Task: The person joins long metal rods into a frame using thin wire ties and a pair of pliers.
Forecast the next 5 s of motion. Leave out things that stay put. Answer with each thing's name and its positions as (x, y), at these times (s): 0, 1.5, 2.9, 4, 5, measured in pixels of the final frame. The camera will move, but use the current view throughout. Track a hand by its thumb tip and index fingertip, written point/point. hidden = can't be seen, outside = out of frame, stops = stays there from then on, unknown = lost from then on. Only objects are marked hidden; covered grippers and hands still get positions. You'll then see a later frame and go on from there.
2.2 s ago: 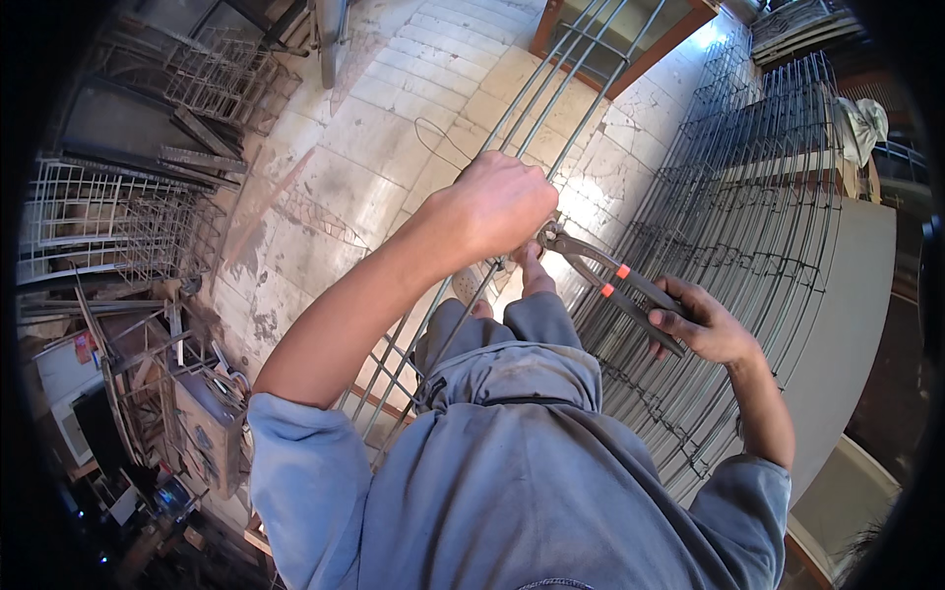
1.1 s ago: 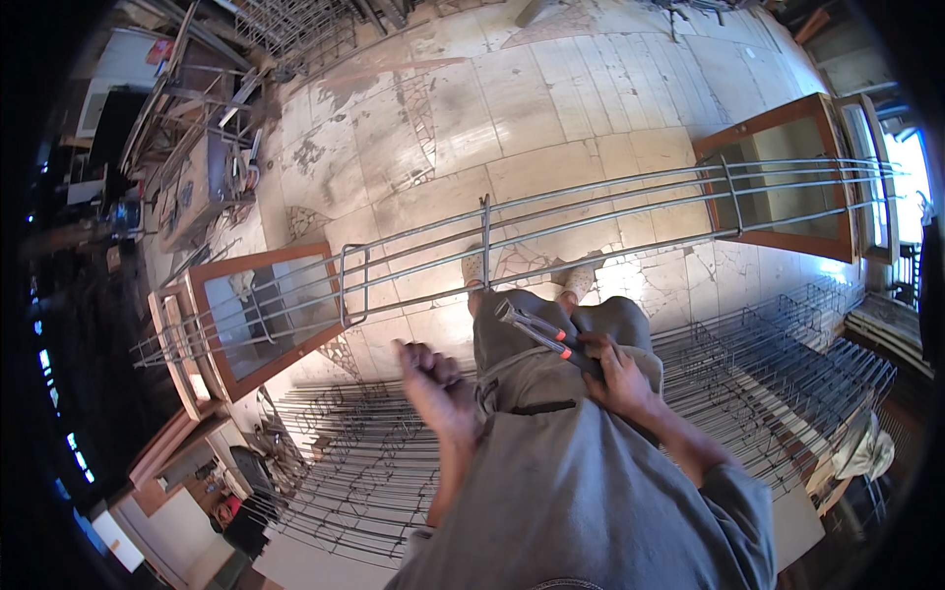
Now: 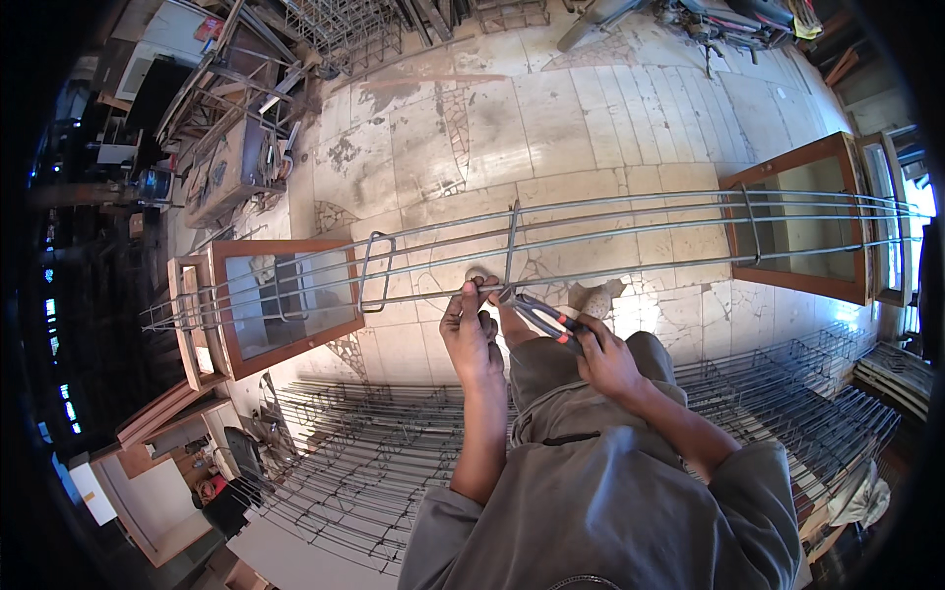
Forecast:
pliers with black and orange handles: (552, 322) (689, 225) stops
thin wooden stick: hidden hidden hidden (807, 296) (906, 341)
rectangular metal stirrup: (376, 271) (473, 253) hidden (375, 245) (356, 277)
left hand: (466, 286)/(480, 285) (484, 218)/(479, 209) (445, 272)/(429, 254) (392, 318)/(371, 295) (356, 323)/(342, 297)
right hand: (581, 359)/(578, 338) (675, 280)/(693, 260) (864, 291)/(872, 289) (784, 332)/(784, 339) (866, 293)/(847, 307)

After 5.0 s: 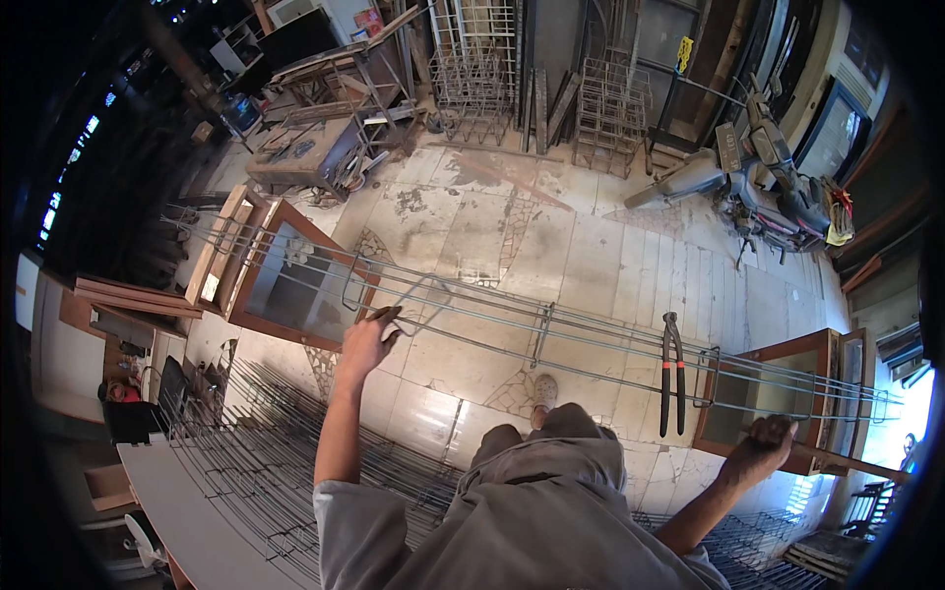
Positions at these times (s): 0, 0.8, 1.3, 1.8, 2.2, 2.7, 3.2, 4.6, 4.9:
thin wooden stick: (827, 457) (422, 327) (422, 333) (426, 328) (423, 330) (424, 329) (425, 329) (501, 275) (522, 320)
rectangular metal stirrup: (424, 304) (424, 304) (424, 304) (380, 306) (389, 307) (393, 301) (389, 296) (373, 280) (373, 280)
rectangular metal stirrup: (362, 285) (349, 275) (340, 270) stops
thin tie wire: hidden hidden hidden hidden hidden hidden (329, 300) (301, 255) (343, 284)
left hand: (397, 334)/(397, 309) (349, 289)/(352, 269) (336, 277)/(341, 264) (364, 320)/(364, 302) (366, 321)/(367, 305) (361, 321)/(372, 304) (363, 319)/(371, 307) (293, 264)/(312, 272) (336, 278)/(346, 301)
right hand: (795, 424)/(778, 433) (493, 362)/(488, 343) (481, 371)/(474, 349) (497, 367)/(486, 342) (501, 374)/(489, 346) (500, 373)/(489, 347) (500, 371)/(489, 346) (510, 365)/(516, 351) (494, 392)/(510, 384)

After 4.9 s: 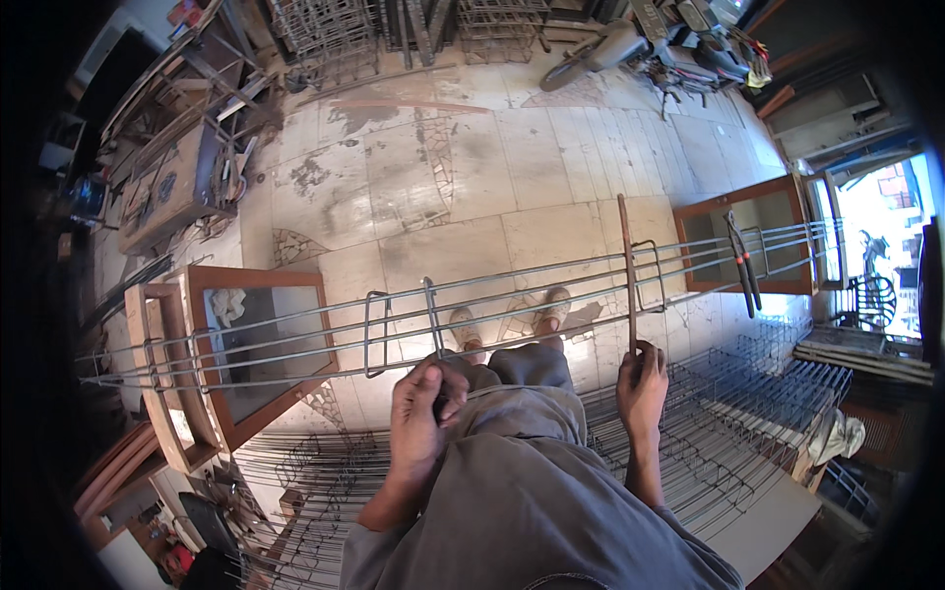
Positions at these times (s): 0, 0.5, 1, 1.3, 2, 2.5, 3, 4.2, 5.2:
thin wooden stick: (631, 277) (635, 309) stops
rectangular metal stirrup: (376, 333) (376, 333) (376, 333) (376, 333) (376, 333) (376, 333) (376, 333) (376, 333) (343, 336)
thin tie wire: (439, 364) (398, 396) (404, 447) (417, 433) (436, 372) (458, 422) (456, 435) (425, 432) (540, 438)
left hand: (426, 365)/(457, 382) (374, 401)/(404, 423) (395, 464)/(423, 486) (397, 439)/(420, 464) (424, 379)/(445, 399) (445, 412)/(464, 413) (436, 418)/(458, 432) (422, 415)/(433, 404) (354, 382)/(351, 300)
right hand: (629, 359)/(640, 344) outside/(751, 579) unknown

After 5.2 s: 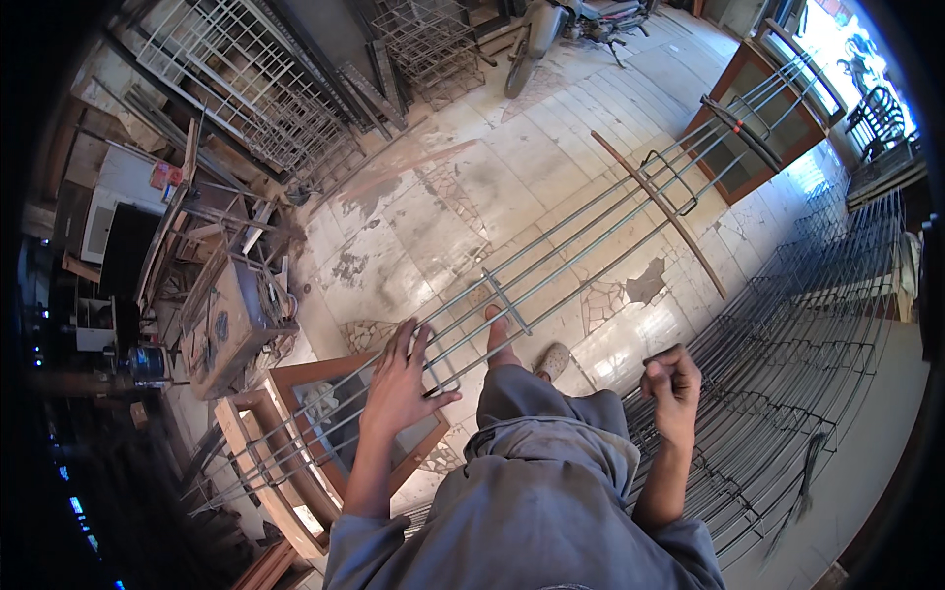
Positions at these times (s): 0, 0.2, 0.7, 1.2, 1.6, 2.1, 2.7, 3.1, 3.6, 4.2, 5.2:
rectangular metal stirrup: (428, 358) (395, 381) stops
thin tie wire: (644, 364) (612, 373) (528, 358) (518, 340) (520, 341) (521, 342) (519, 341) (524, 338) (527, 331) stops
left hand: (455, 400)/(423, 325) (431, 413)/(392, 348) (497, 356)/(489, 338) (507, 336)/(511, 330) (508, 339)/(513, 331) (513, 340)/(512, 331) (511, 341)/(510, 334) (512, 345)/(514, 333) (511, 351)/(522, 327) (525, 344)/(525, 324) (522, 343)/(521, 333)
right hand: (651, 362)/(653, 368) (614, 376)/(612, 375) (542, 363)/(536, 364) (534, 350)/(531, 351) (533, 351)/(530, 349) (533, 352)/(529, 349) (531, 359)/(532, 344) (534, 358)/(533, 335) (535, 358)/(531, 342) (538, 334)/(534, 318) (519, 290)/(512, 268)

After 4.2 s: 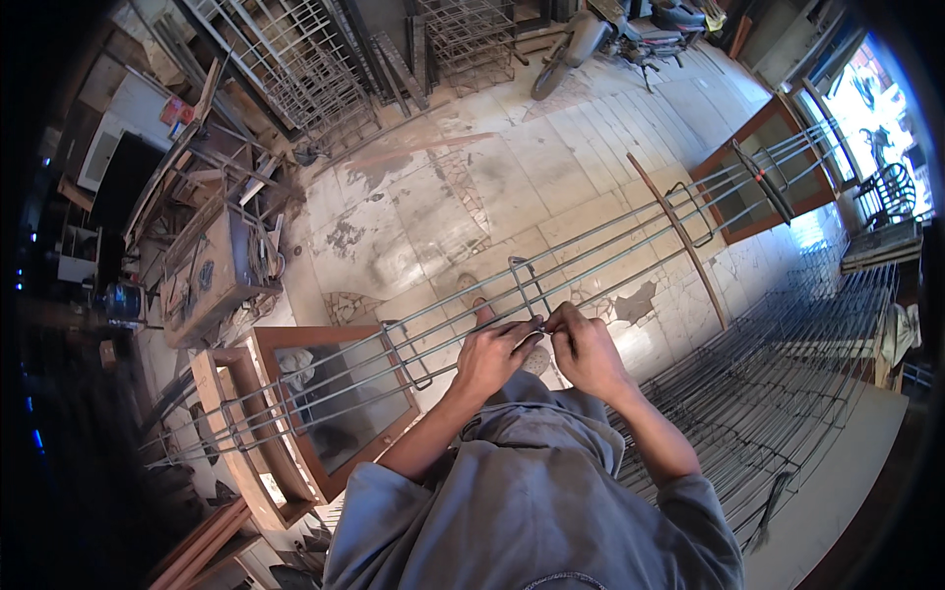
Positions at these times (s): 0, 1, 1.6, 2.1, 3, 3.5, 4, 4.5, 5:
rectangular metal stirrup: (529, 289) (517, 292) (522, 296) (515, 300) (514, 303) (510, 295) stops
thin tie wire: (543, 329) (537, 327) (536, 328) (538, 328) (544, 333) (521, 330) (530, 328) (538, 326) (539, 325)
left hand: (534, 341)/(538, 323) (531, 340)/(531, 331) (526, 337)/(527, 327) (531, 336)/(534, 325) (531, 337)/(532, 324) (524, 340)/(527, 323) (533, 342)/(527, 316) (535, 321)/(527, 338) (528, 316)/(534, 325)
right hand: (553, 334)/(551, 318) (537, 289)/(535, 266) (559, 324)/(543, 302) (546, 329)/(546, 318) (560, 369)/(559, 352) (548, 346)/(559, 344) (495, 340)/(484, 328) (544, 343)/(549, 321) (543, 338)/(547, 331)

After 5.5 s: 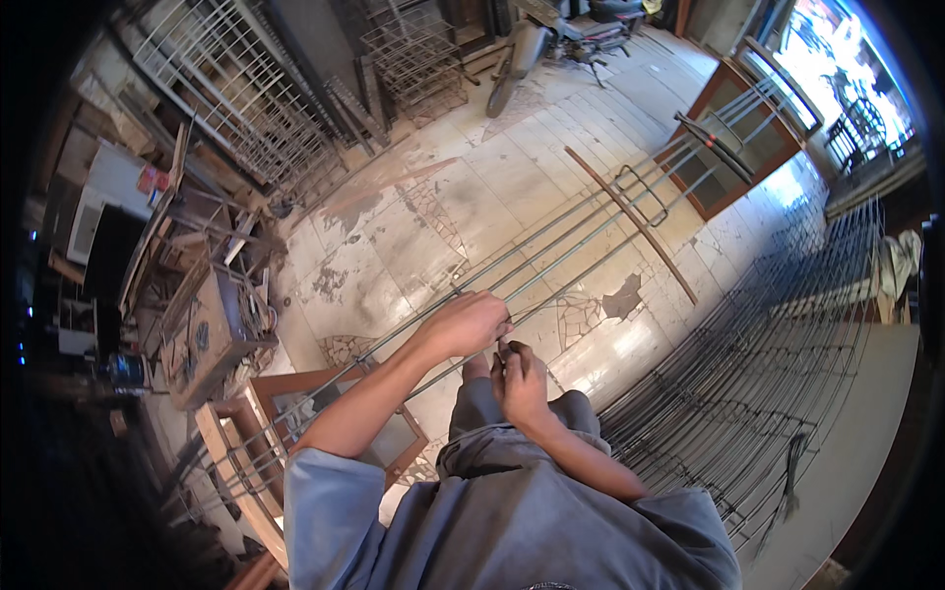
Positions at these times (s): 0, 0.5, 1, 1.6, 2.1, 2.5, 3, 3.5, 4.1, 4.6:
pliers with black and orange handles: (712, 143) (712, 143) (712, 143) (710, 148) (705, 127) (596, 283) (536, 343) (526, 345) (523, 344) (505, 343)
thin tie wire: (503, 338) (507, 337) (507, 348) (501, 343) (507, 343) (512, 342) (531, 347) (509, 339) (514, 338) (476, 333)
left hand: (509, 330)/(493, 329) (500, 356)/(505, 336) (497, 350)/(494, 339) (482, 367)/(497, 350) (483, 352)/(500, 338) (519, 416)/(518, 404) (530, 366)/(530, 358) (530, 352)/(539, 348) (535, 352)/(542, 347) (523, 391)/(508, 352)
right hand: (498, 363)/(504, 347) (453, 390)/(467, 354) (612, 433)/(596, 421) (716, 162)/(722, 142) (701, 132)/(698, 133) (627, 307)/(613, 298) (590, 418)/(569, 367) (577, 417)/(557, 368) (568, 388)/(565, 361) (572, 385)/(553, 355)

